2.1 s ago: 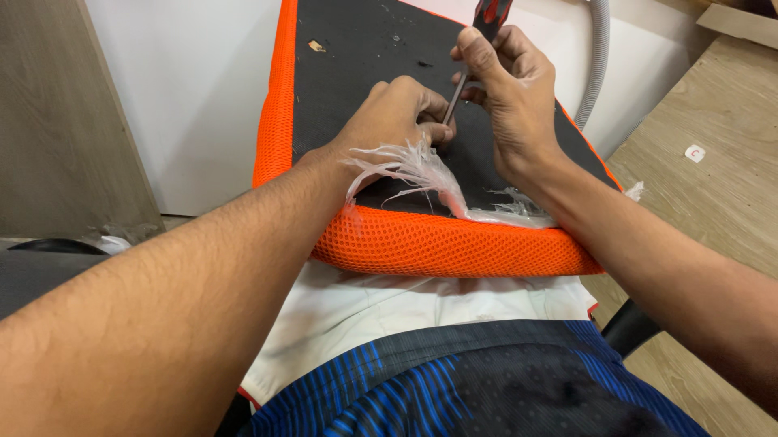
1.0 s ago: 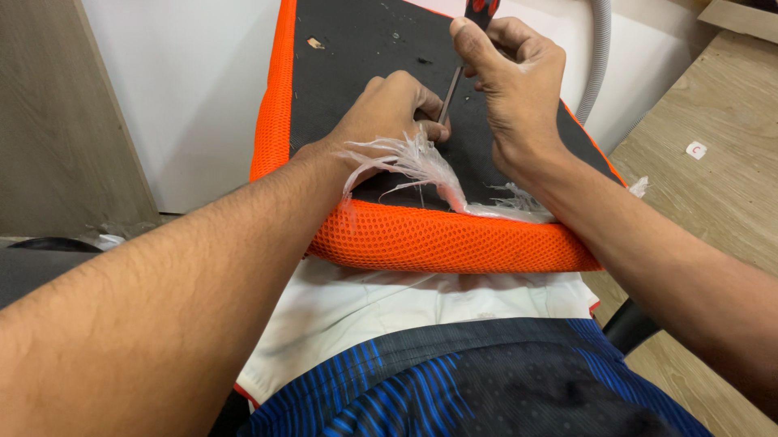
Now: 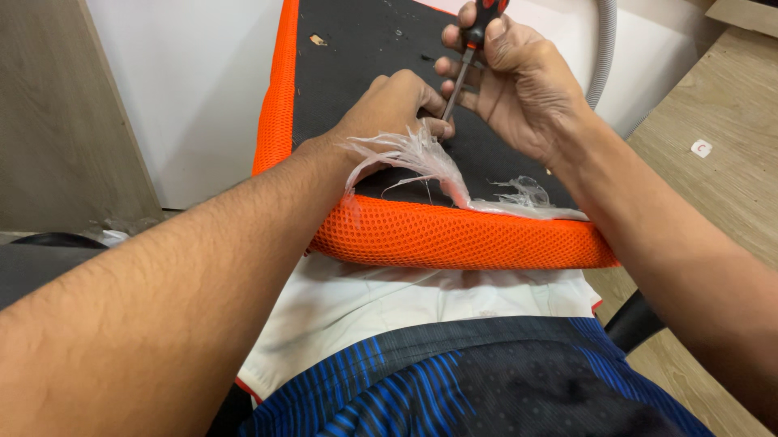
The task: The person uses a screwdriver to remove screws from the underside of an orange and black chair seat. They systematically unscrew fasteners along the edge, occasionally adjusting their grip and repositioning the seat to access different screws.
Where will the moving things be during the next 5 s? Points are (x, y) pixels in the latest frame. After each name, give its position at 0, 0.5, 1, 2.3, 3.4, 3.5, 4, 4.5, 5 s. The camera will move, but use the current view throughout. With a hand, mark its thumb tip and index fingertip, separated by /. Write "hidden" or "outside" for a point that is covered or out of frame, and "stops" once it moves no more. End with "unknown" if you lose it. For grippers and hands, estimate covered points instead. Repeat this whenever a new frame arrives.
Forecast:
orange and black chair seat: (416, 134) (417, 133) (449, 139) (334, 144) (326, 148) (329, 141) (346, 128) (336, 134) (345, 149)
red and black screwdriver: (474, 42) (480, 36) (581, 84) (579, 130) (577, 144) (579, 140) (585, 131) (583, 96) (616, 145)
left hand: (450, 136)/(447, 127) (448, 138)/(443, 132) (355, 86)/(292, 40) (461, 75)/(441, 53) (503, 111)/(501, 84) (513, 103)/(509, 78) (497, 94)/(495, 79) (525, 104)/(520, 99) (531, 135)/(526, 131)
right hand: (490, 20)/(471, 26) (481, 19)/(468, 28) (579, 70)/(567, 81) (590, 120)/(565, 139) (588, 136)/(563, 157) (587, 129)/(561, 150) (597, 122)/(572, 143) (555, 80)/(552, 94) (580, 136)/(573, 144)

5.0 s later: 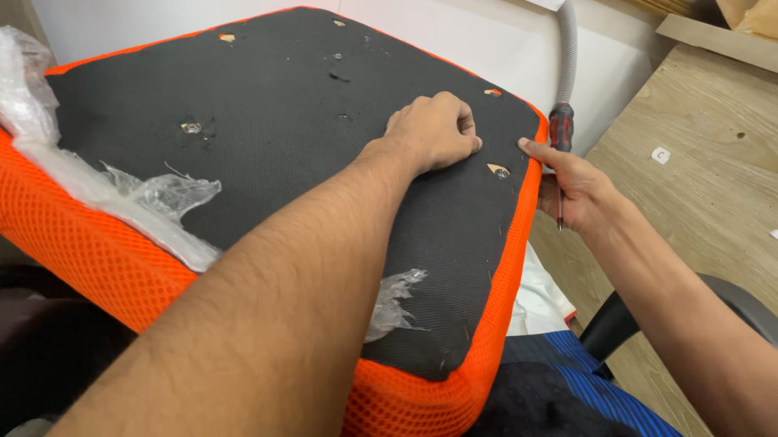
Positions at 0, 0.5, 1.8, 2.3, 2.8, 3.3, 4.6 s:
red and black screwdriver: (560, 152) (576, 162) (549, 82) (531, 70) (524, 88) (582, 64) (524, 54)
left hand: (469, 145)/(466, 141) (479, 150)/(477, 132) (516, 185)/(509, 162) (538, 232)/(518, 157) (502, 254)/(530, 182) (503, 137)/(514, 127) (508, 161)/(503, 117)
right hand: (524, 143)/(521, 151) (541, 151)/(537, 162) (558, 57)/(543, 64) (513, 78)/(514, 88) (512, 103)/(521, 111) (568, 52)/(561, 65) (517, 58)/(507, 54)

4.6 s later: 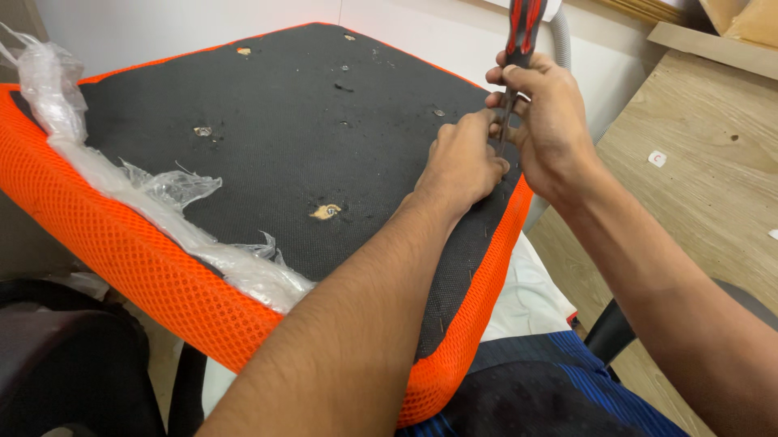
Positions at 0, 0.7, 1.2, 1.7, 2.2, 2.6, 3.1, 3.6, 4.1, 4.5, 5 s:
orange and black chair seat: (286, 176) (263, 174) (244, 199) (220, 199) (225, 203) (219, 201) (228, 198) (229, 195) (233, 193) stops
red and black screwdriver: (517, 63) (545, 54) (495, 48) (456, 48) (454, 32) (454, 30) (460, 58) (470, 59) stops
left hand: (504, 167)/(498, 124) (489, 164)/(487, 153) (454, 148)/(456, 143) (436, 157)/(439, 150) (435, 145)/(440, 139) (435, 133)/(443, 140) (447, 141)/(443, 137) (450, 148)/(446, 142) (455, 151)/(444, 145) (452, 150)/(449, 136) (460, 151)/(444, 145)
right hand: (510, 67)/(500, 64) (563, 42)/(522, 95) (521, 28)/(479, 79) outside/(451, 8) outside/(443, 40) outside/(455, 39) (482, 39)/(458, 46) (494, 54)/(458, 66) (475, 55)/(451, 63) (482, 50)/(449, 58) (486, 46)/(461, 57)

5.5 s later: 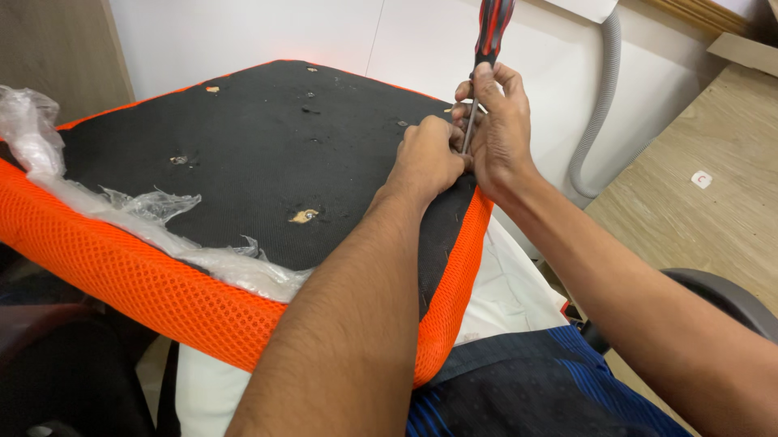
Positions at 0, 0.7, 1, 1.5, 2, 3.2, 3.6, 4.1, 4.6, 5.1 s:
left hand: (471, 165)/(467, 156) (469, 160)/(468, 153) (473, 163)/(463, 158) (469, 156)/(464, 153) (469, 156)/(469, 149) (472, 157)/(462, 153) (471, 156)/(465, 153) (473, 153)/(468, 149) (481, 153)/(464, 151) (477, 146)/(476, 141)
right hand: (490, 67)/(479, 74) (517, 66)/(480, 75) (492, 65)/(476, 71) (514, 52)/(471, 73) (506, 64)/(488, 78) (491, 62)/(474, 68) (492, 57)/(470, 67) (498, 59)/(468, 73) (494, 64)/(479, 73) (510, 58)/(477, 67)

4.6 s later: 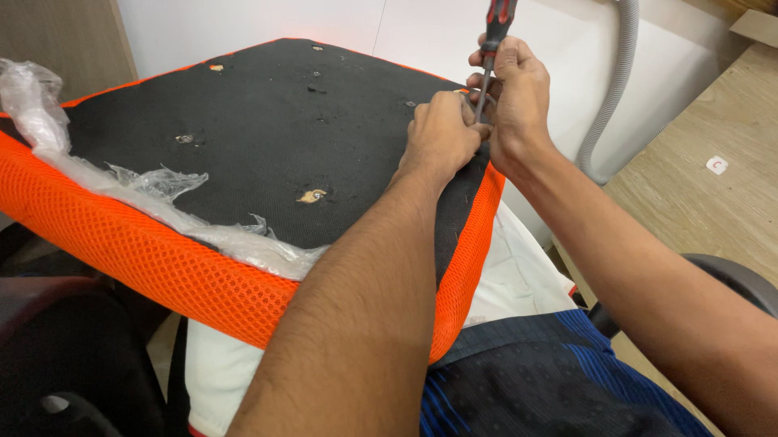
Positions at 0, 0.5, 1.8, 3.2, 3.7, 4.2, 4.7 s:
left hand: (490, 134)/(473, 133) (486, 127)/(485, 122) (488, 131)/(478, 129) (492, 126)/(474, 126) (484, 120)/(471, 110) stops
right hand: (505, 38)/(489, 48) (523, 32)/(488, 42) (512, 36)/(491, 46) (505, 27)/(475, 44) (482, 36)/(474, 37) (491, 40)/(472, 44) (494, 38)/(487, 39)

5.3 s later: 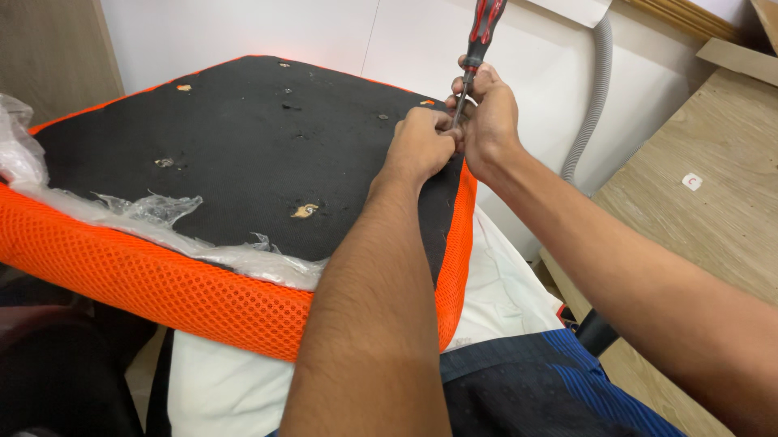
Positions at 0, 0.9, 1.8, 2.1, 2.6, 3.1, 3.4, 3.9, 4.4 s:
right hand: (483, 61)/(456, 64) (469, 59)/(457, 63) (466, 55)/(446, 60) (459, 54)/(443, 61) (472, 56)/(463, 64) (463, 57)/(455, 64) (477, 57)/(465, 66) stops

